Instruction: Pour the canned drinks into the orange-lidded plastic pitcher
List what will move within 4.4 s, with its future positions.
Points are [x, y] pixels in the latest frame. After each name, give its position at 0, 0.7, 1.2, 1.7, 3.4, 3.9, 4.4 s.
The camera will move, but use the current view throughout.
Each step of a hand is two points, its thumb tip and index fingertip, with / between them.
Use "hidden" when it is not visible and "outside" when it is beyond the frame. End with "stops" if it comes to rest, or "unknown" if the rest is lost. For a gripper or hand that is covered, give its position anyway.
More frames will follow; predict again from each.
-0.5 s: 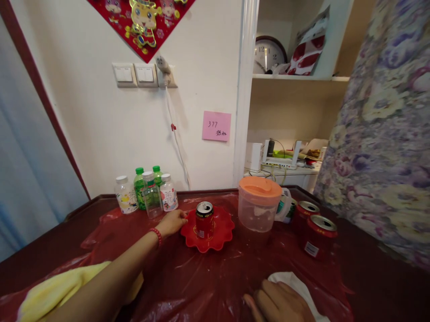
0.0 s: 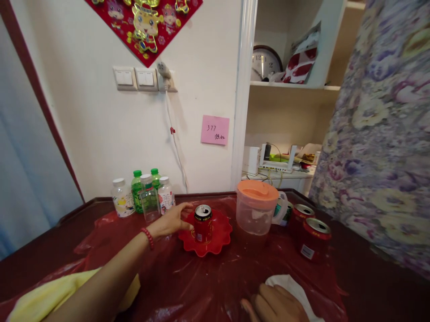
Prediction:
clear plastic pitcher with orange lid: [257, 208] [257, 208] [258, 210] hidden [240, 212] stops
left hand: [192, 227]/[195, 208] [205, 226]/[203, 208] [205, 229]/[203, 211] stops

